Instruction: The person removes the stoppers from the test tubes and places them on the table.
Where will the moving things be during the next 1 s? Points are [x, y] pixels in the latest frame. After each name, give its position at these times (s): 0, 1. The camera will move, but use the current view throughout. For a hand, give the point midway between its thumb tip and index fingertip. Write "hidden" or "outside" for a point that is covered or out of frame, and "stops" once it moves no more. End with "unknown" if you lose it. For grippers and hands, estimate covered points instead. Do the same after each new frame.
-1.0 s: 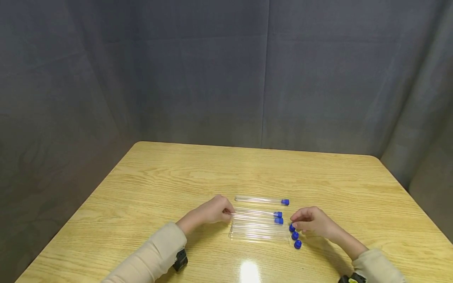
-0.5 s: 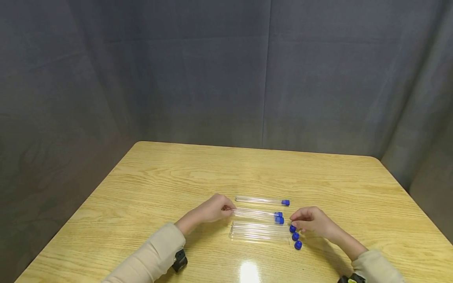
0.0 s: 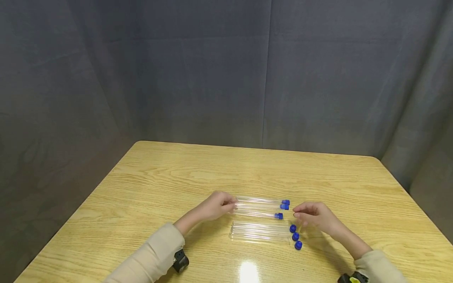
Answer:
clear test tube: [259, 205] [272, 213]
blue stopper: [285, 207] [304, 214]
left hand: [238, 203] [246, 206]
right hand: [292, 208] [304, 202]

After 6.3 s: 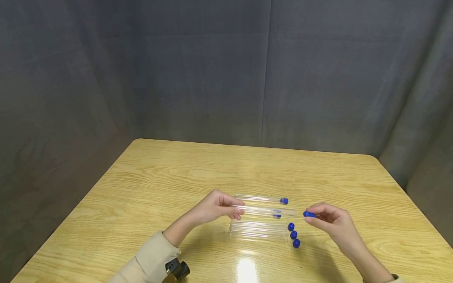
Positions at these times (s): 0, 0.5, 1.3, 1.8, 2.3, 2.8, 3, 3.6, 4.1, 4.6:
clear test tube: [264, 211] [262, 210] [259, 210] [258, 211] [257, 214] [257, 216] [257, 217] stops
left hand: [243, 205] [243, 203] [240, 202] [239, 203] [240, 205] [241, 208] [241, 209] [240, 210] [239, 212] [239, 214]

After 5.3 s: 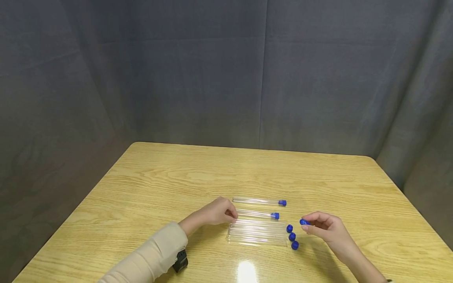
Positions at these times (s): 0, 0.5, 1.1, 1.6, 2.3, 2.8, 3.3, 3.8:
blue stopper: [304, 222] [304, 223] [303, 221] [298, 216] [291, 216] [290, 221] stops
left hand: [237, 217] [236, 216] [237, 212] [235, 209] [231, 207] [230, 208] [230, 209] [229, 202]
right hand: [299, 219] [298, 220] [296, 216] [294, 208] [287, 210] [287, 214] [287, 217] [289, 201]

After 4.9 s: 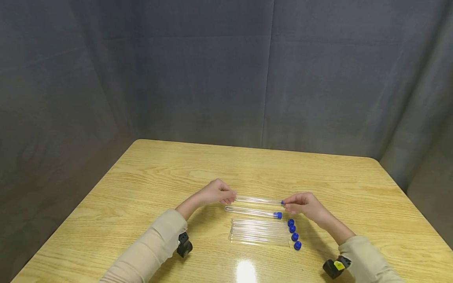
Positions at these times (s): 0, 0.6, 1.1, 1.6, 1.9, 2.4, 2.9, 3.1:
clear test tube: [253, 212] [253, 212] [253, 213] [253, 211] [253, 210] [253, 209] [256, 196] [260, 191]
blue stopper: [278, 215] [278, 215] [278, 216] [278, 214] [278, 213] [279, 214] [282, 199] [287, 194]
left hand: [236, 194] [235, 197] [235, 205] [235, 207] [235, 207] [236, 204] [237, 191] [238, 185]
right hand: [283, 201] [284, 204] [283, 205] [283, 206] [283, 206] [284, 206] [289, 199] [294, 194]

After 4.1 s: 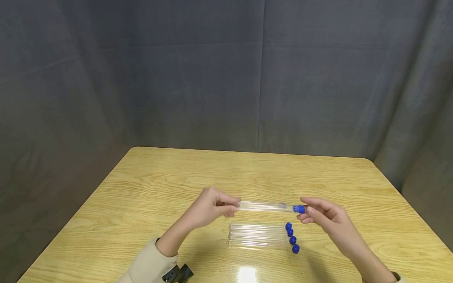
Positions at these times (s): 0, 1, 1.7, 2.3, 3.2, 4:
blue stopper: [299, 209] [304, 217] [307, 215] [304, 219] stops
right hand: [299, 201] [299, 212] [301, 211] [300, 215] stops

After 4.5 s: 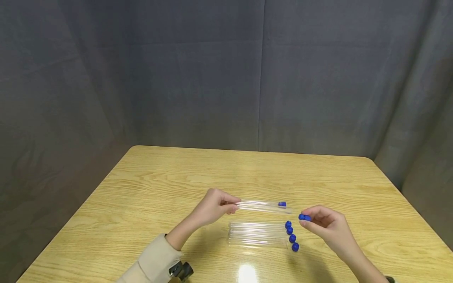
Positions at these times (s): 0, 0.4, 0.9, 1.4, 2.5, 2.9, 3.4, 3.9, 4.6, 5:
clear test tube: [260, 208] [259, 208] [258, 208] [257, 209] [256, 214] [256, 214] [257, 217] stops
left hand: [240, 201] [240, 201] [240, 201] [240, 202] [239, 207] [239, 208] [240, 211] [241, 212] stops

